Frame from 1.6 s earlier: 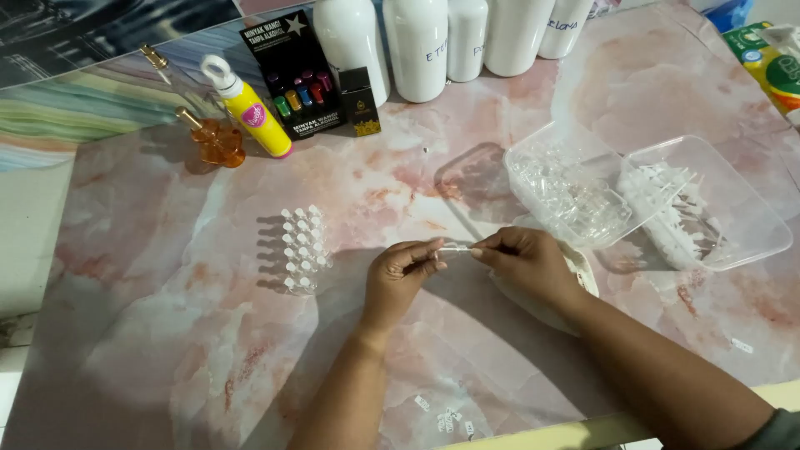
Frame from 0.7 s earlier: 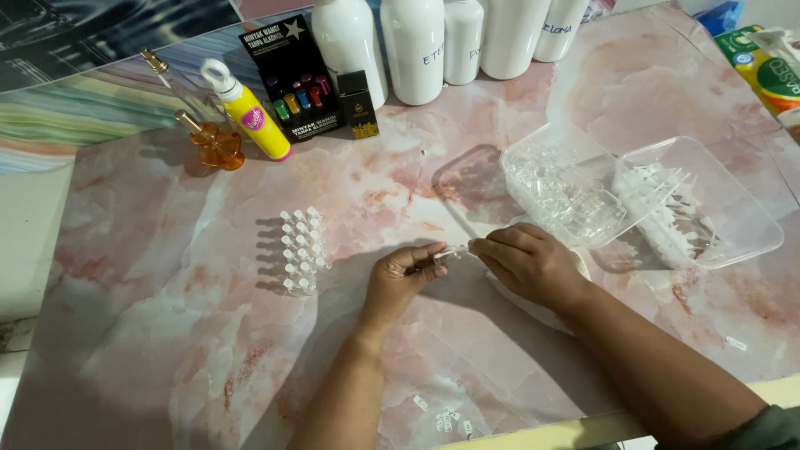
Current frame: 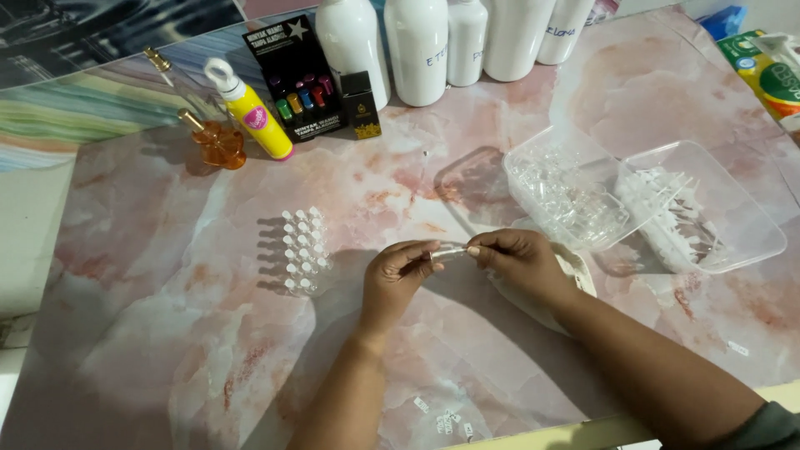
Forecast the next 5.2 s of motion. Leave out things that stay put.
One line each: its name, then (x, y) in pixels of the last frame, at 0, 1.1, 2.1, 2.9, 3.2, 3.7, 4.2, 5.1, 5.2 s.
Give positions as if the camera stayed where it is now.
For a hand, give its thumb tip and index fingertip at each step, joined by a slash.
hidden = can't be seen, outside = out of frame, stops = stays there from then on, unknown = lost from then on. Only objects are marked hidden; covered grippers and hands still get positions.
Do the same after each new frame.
small clear glass vial: (444, 252) (431, 267) (431, 265) (448, 261) (434, 268) (438, 266) (455, 259) (456, 275) (457, 275)
white cotton swab: (454, 251) (460, 252) (464, 251) (461, 256) (461, 258) (467, 249) (474, 257) (465, 268) (465, 269)
left hand: (442, 264)/(437, 245) (449, 270)/(443, 246) (453, 267)/(441, 252) (462, 275)/(451, 239) (458, 272)/(436, 229) (458, 270)/(437, 227) (450, 267)/(449, 246) (444, 261)/(459, 263) (453, 266)/(464, 261)
right hand: (470, 255)/(467, 252) (483, 234)/(477, 251) (485, 233)/(491, 256) (471, 246)/(471, 249) (478, 244)/(479, 263) (488, 232)/(484, 248) (485, 251)/(487, 246) (477, 283)/(469, 276) (481, 269)/(469, 267)

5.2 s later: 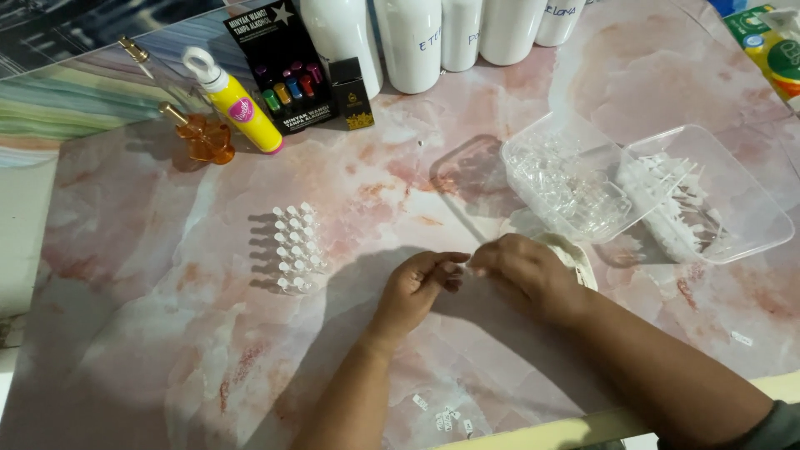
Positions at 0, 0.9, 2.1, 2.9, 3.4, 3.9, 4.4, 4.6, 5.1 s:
small clear glass vial: (455, 271) (435, 254) (434, 266) (434, 259) (433, 262) (440, 260) (448, 261) (446, 265) (437, 258)
white cotton swab: (464, 266) hidden (458, 256) (463, 250) (461, 248) (460, 253) (465, 259) (464, 260) (461, 251)
left hand: (451, 262)/(463, 257) (445, 264)/(433, 235) (452, 270)/(442, 250) (451, 268)/(445, 245) (454, 264)/(436, 229) (449, 263)/(445, 234) (446, 273)/(423, 224) (456, 274)/(438, 228) (447, 268)/(445, 231)
right hand: (480, 265)/(467, 263) (476, 274)/(461, 271) (476, 252)/(476, 247) (483, 250)/(482, 240) (482, 234)/(485, 252) (477, 245)/(480, 258) (480, 257)/(476, 255) (480, 249)/(473, 254) (476, 247)/(476, 242)

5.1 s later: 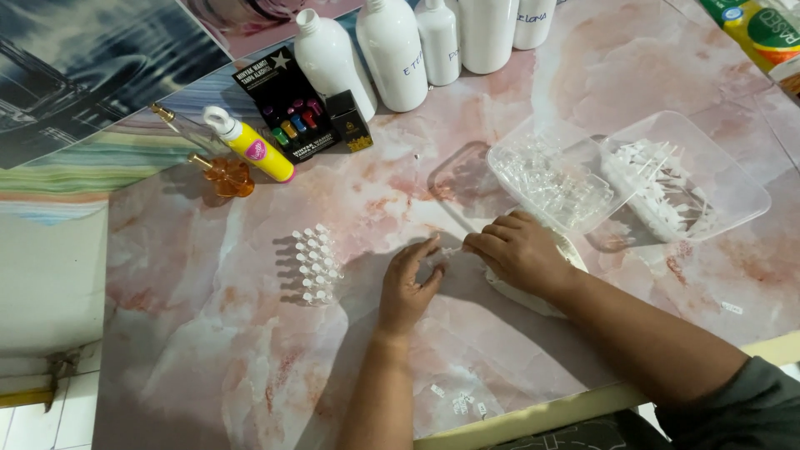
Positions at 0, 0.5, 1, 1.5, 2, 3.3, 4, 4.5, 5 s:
small clear glass vial: (434, 257) (439, 264) (423, 256) (419, 246) (420, 252) (450, 259) (457, 261) stops
white cotton swab: (455, 249) (450, 259) (458, 242) (444, 241) (430, 241) stops
cream cloth: (535, 280) (535, 280) (535, 280) (535, 280) (549, 302) (468, 265) (468, 265) (480, 265) (497, 267)
left hand: (444, 265)/(437, 233) (445, 271)/(431, 232) (436, 255)/(430, 237) (428, 253)/(418, 227) (436, 252)/(422, 234) (465, 259)/(456, 240) (445, 255)/(456, 249) (471, 264)/(453, 251) (472, 265)/(460, 243)
right hand: (466, 244)/(466, 239) (459, 252)/(456, 247) (479, 232)/(478, 232) (461, 254)/(452, 249) (497, 290)/(506, 270) (467, 252)/(470, 234) (463, 258)/(455, 248) (466, 255)/(464, 236) (464, 253)/(465, 226)

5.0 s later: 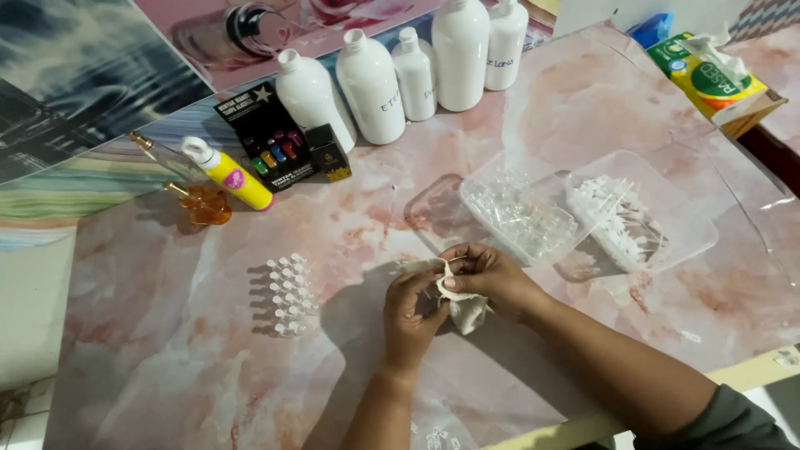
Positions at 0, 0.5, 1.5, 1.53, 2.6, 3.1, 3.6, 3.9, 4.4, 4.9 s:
cream cloth: (464, 302) (480, 294) (516, 306) (515, 307) (445, 294) (415, 302) (400, 316) (409, 307) (403, 291) (414, 298)
left hand: (449, 296)/(437, 275) (446, 291)/(437, 272) (442, 300)/(395, 257) (444, 300)/(398, 257) (446, 298)/(429, 266) (446, 298)/(422, 268) (443, 305)/(441, 281) (445, 297)/(437, 281) (443, 292)/(437, 281) (439, 292)/(437, 290)
right hand: (441, 284)/(442, 257) (450, 282)/(457, 268) (445, 292)/(444, 281) (445, 292)/(445, 280) (472, 259)/(472, 257) (446, 293)/(439, 272) (457, 290)/(448, 267) (451, 295)/(452, 275) (448, 277)/(442, 262) (445, 273)/(441, 258)

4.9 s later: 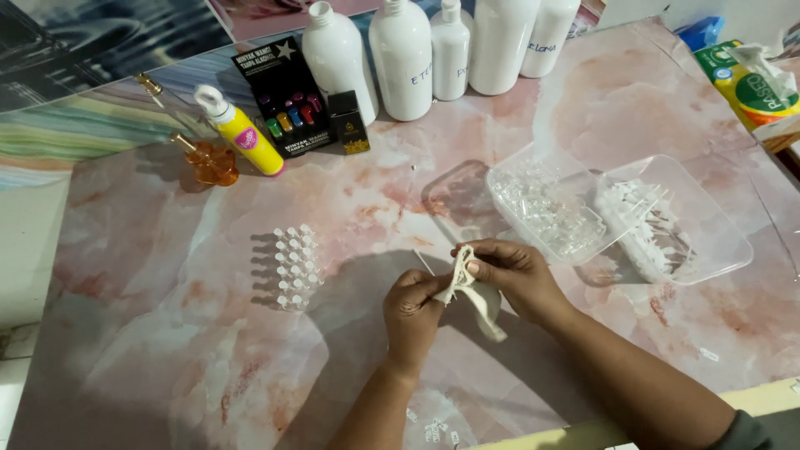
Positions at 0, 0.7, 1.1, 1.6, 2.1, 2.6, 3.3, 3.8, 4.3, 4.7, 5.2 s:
small clear glass vial: hidden hidden hidden hidden hidden (444, 269) (467, 290) (443, 269) (439, 270) (435, 271) (429, 276)
cream cloth: (472, 290) (466, 275) (477, 277) (475, 273) (466, 284) (484, 292) (492, 293) (508, 291) (546, 288) stops
left hand: (453, 283)/(452, 281) (463, 278)/(454, 256) (466, 281)/(460, 263) (475, 291)/(448, 254) (462, 287)/(433, 249) (458, 283)/(422, 242) (477, 303)/(414, 247) (448, 281)/(445, 255) (444, 281)/(436, 243) (432, 294)/(421, 241) (432, 295)/(408, 238)
right hand: (463, 264)/(460, 248) (465, 263)/(468, 247) (477, 254)/(478, 241) (474, 267)/(478, 254) (458, 273)/(461, 262) (484, 270)/(489, 252) (476, 263)/(468, 263) (488, 292)/(475, 275) (460, 280)/(452, 258) (451, 279)/(444, 265) (444, 284)/(440, 270)

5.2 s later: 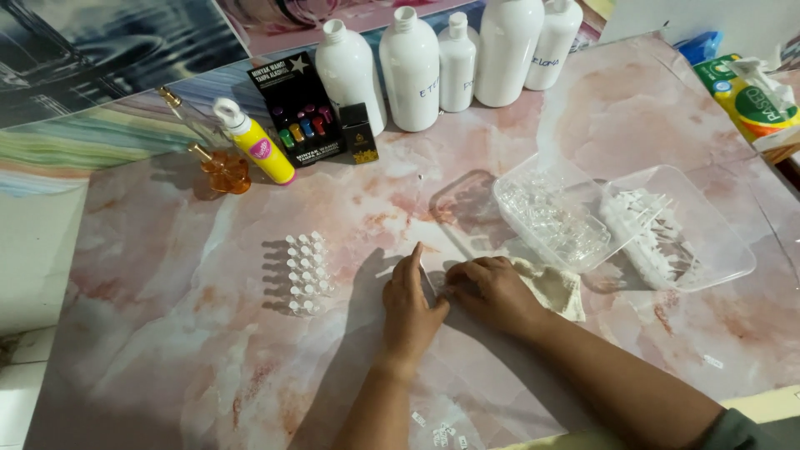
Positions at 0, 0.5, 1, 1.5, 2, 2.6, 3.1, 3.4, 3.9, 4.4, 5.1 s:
small clear glass vial: (438, 281) (438, 280) (438, 280) (438, 280) hidden hidden (450, 293) (448, 296) (450, 293) (458, 299) (453, 294)
white plastic vial stopper: hidden hidden hidden hidden hidden (464, 274) (458, 277) (450, 283) (453, 287) (464, 289) (460, 289)
left hand: (441, 301)/(418, 244) (438, 294)/(416, 245) (680, 189)/(684, 205) (708, 204)/(676, 207) (616, 266)/(583, 212) (438, 302)/(438, 275) (459, 299)/(454, 279) (461, 303)/(449, 288) (454, 303)/(445, 288) (462, 308)/(452, 294) (454, 303)/(446, 288)
right hand: (452, 290)/(448, 276) (454, 280)/(452, 264) (684, 237)/(679, 210) (704, 245)/(695, 248) (591, 247)/(591, 229) (464, 275)/(461, 263) (470, 276)/(465, 264) (458, 288)/(450, 277) (469, 287)/(458, 278) (466, 287)/(467, 292) (467, 289)/(463, 282)

